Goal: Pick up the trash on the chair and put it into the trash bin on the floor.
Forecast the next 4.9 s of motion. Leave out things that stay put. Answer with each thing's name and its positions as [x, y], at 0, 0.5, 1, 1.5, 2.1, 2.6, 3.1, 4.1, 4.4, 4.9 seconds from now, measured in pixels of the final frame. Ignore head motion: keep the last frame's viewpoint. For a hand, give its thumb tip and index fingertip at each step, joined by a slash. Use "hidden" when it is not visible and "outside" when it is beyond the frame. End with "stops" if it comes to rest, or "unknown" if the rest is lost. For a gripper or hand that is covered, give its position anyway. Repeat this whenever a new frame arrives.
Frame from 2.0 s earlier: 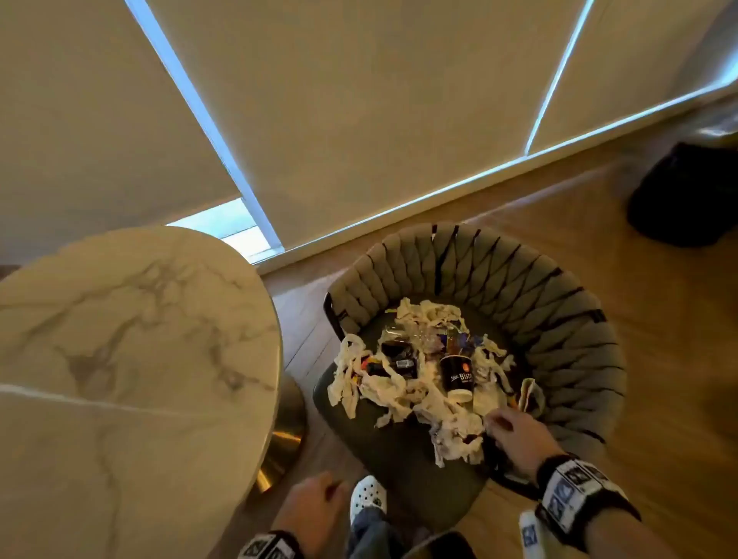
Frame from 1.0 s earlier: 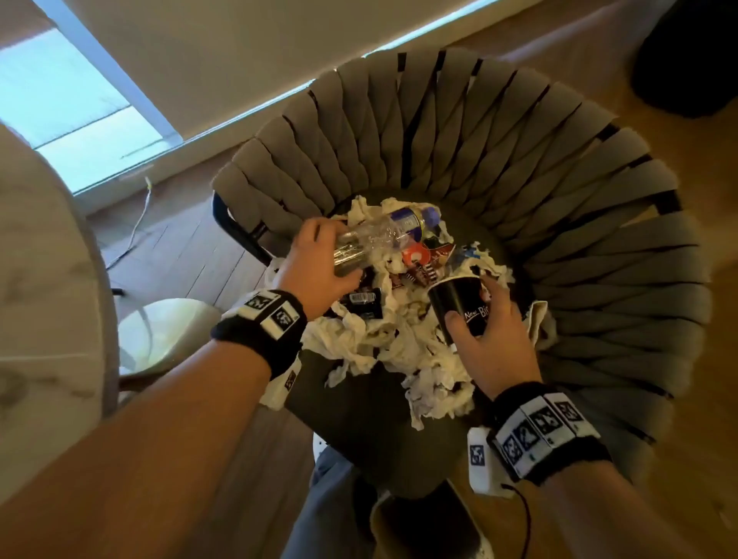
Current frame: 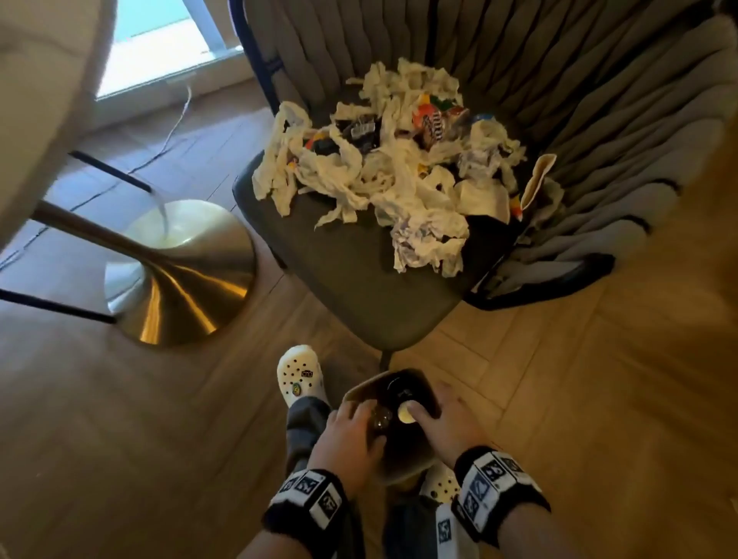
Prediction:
black paper cup: [406, 400] [389, 348] [389, 348] [389, 348] hidden hidden hidden hidden hidden hidden
tissues with black and orange wrapper: [314, 167] [306, 150] [339, 187] [345, 155] [421, 394] [387, 405] [391, 411] stops
crumpled white paper wad: [427, 236] [418, 227] [430, 212] [458, 200] [517, 381] [413, 412] hidden hidden hidden hidden
tissue with clear striped wrapper: [392, 171] [392, 171] [392, 171] [392, 171] [392, 171] [392, 171] [392, 171] [388, 182] [372, 176] [396, 139]
flattened green and orange paper cup: [533, 184] [533, 184] [533, 184] [533, 184] [533, 184] [533, 184] [533, 184] [493, 177] [441, 208] [460, 206]
left hand: [385, 433]/[375, 394] [322, 172]/[288, 139] [334, 175]/[313, 149] [346, 149]/[332, 114] [424, 394]/[440, 386] [393, 435]/[373, 399] [380, 401]/[383, 396] [361, 190]/[349, 154] [353, 181]/[350, 151] [376, 146]/[396, 127]
right hand: [408, 401]/[431, 384] [384, 240]/[413, 208] [414, 218]/[434, 202] [464, 181]/[476, 178] [523, 384]/[524, 394] [400, 405]/[423, 404] [421, 382]/[430, 404] [493, 169]/[551, 139] [437, 198]/[462, 207] [458, 202]/[473, 209]

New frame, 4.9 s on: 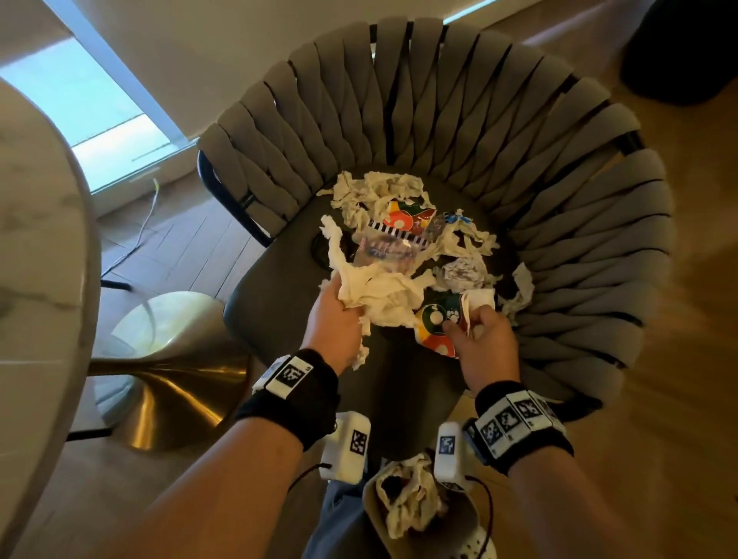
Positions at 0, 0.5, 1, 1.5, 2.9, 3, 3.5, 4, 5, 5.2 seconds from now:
tissue with clear striped wrapper: [378, 277] [449, 519] [414, 500] [414, 486] [422, 495] [422, 495] [422, 495] [422, 495] hidden hidden
flattened green and orange paper cup: [447, 319] [506, 486] [450, 501] [440, 488] hidden hidden hidden hidden hidden hidden
black plastic cup lid: [324, 247] [324, 247] hidden hidden [332, 245] [330, 245] [392, 285] [398, 384] [408, 520] [417, 540]
crushed yellow paper cup: [384, 284] [384, 284] [384, 284] [384, 284] [384, 284] [384, 284] [371, 265] [380, 356] [399, 502] [397, 505]
crumpled paper ball with tissue strip: [464, 267] [464, 267] [464, 267] [464, 267] [443, 273] [443, 270] [461, 295] [495, 389] [425, 492] [424, 494]
left hand: [362, 293]/[378, 277] [444, 546]/[443, 519] [413, 523]/[413, 522] [420, 500]/[381, 487] [337, 251]/[311, 230] [333, 244]/[319, 237] [388, 288]/[380, 275] [397, 386]/[362, 323] [423, 539]/[403, 497] [408, 531]/[406, 526]
right hand: [445, 321]/[460, 324] [495, 514]/[502, 507] [452, 520]/[452, 505] [433, 511]/[436, 484] [432, 284]/[440, 269] [438, 276]/[450, 256] [463, 287]/[471, 267] [505, 420]/[512, 385] [424, 521]/[431, 486] [436, 514]/[440, 497]

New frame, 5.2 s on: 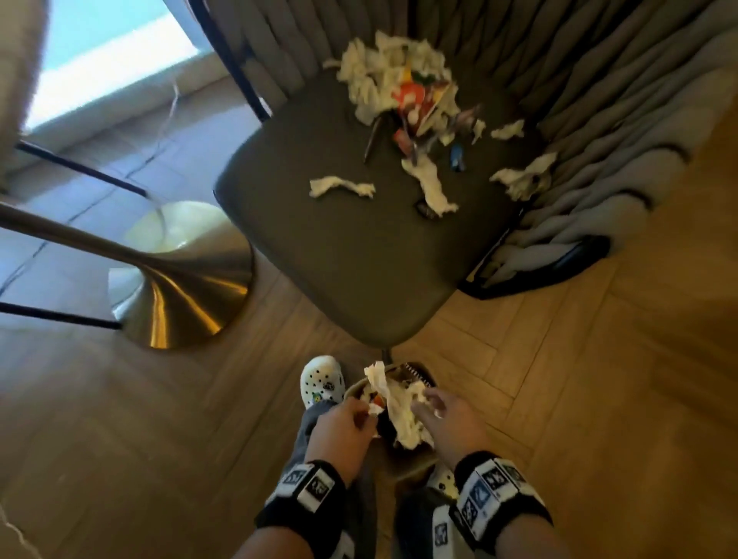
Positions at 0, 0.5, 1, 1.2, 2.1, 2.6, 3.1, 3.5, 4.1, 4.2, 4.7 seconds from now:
bunch of torn white tissues: [383, 69] [383, 69] [378, 65] [397, 85] [379, 121] [388, 142] [374, 111] [331, 155] [377, 406] [378, 399] [384, 389]
clear candy wrapper with tissue scraps: [461, 127] [461, 127] [461, 127] [461, 127] [461, 127] [446, 147] [471, 77] [475, 73] [430, 394] [420, 399] [414, 394]
left hand: [377, 416]/[377, 413] [371, 197]/[368, 165] [356, 54]/[351, 74] [387, 40]/[359, 44] [402, 126]/[361, 112] [373, 150]/[369, 114] [370, 86]/[367, 84] [332, 117]/[335, 114] [383, 415]/[379, 421] [387, 412]/[387, 412] [391, 407]/[383, 394]
right hand: [410, 405]/[418, 395] [407, 207]/[409, 163] [466, 143]/[462, 166] [490, 159]/[515, 160] [489, 122]/[496, 103] [444, 171]/[457, 144] [456, 103]/[449, 117] [456, 101]/[448, 136] [418, 411]/[422, 443] [408, 416]/[412, 424] [396, 402]/[421, 396]

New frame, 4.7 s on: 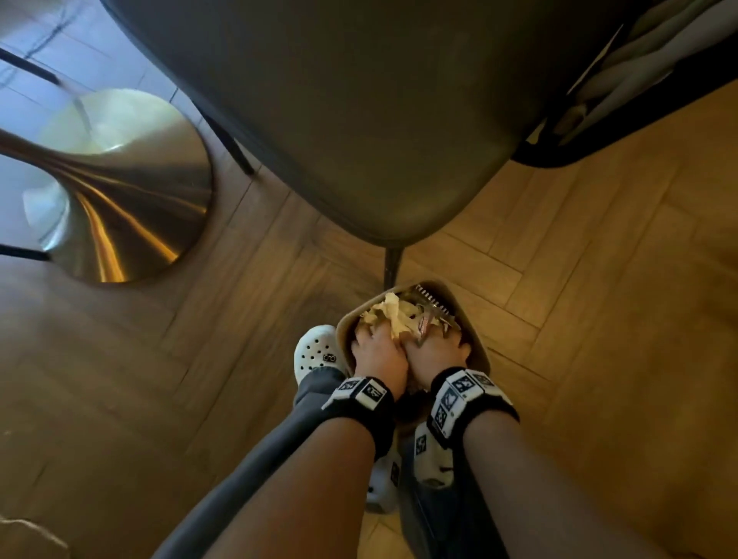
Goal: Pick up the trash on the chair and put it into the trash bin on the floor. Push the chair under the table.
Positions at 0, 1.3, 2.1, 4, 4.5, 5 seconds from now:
bunch of torn white tissues: [390, 317] [391, 354] stops
crushed red patterned paper cup: hidden outside outside [402, 342] [411, 350] [411, 350]
left hand: [400, 339]/[387, 324] outside/[262, 18] [173, 145]/[174, 148] unknown
right hand: [406, 332]/[436, 326] outside outside [412, 360]/[431, 332] outside unknown

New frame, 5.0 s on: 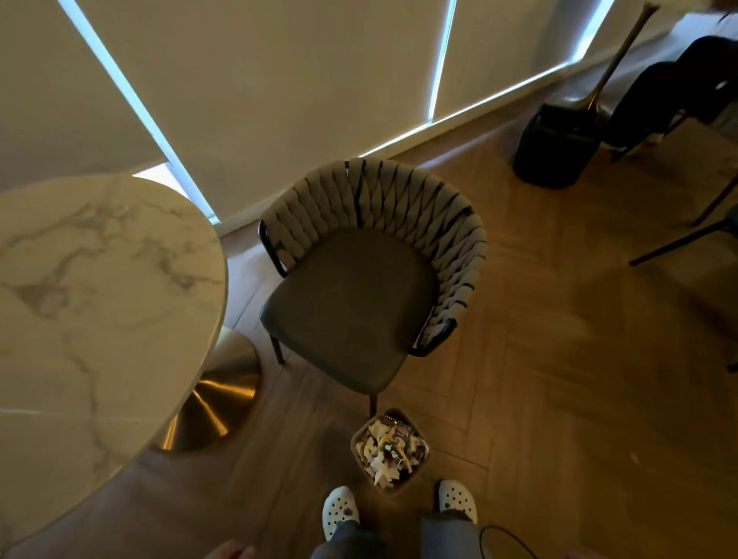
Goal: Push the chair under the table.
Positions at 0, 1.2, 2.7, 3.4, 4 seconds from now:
woven gray chair: [371, 271] [371, 271] [356, 290] [330, 307] [279, 307]

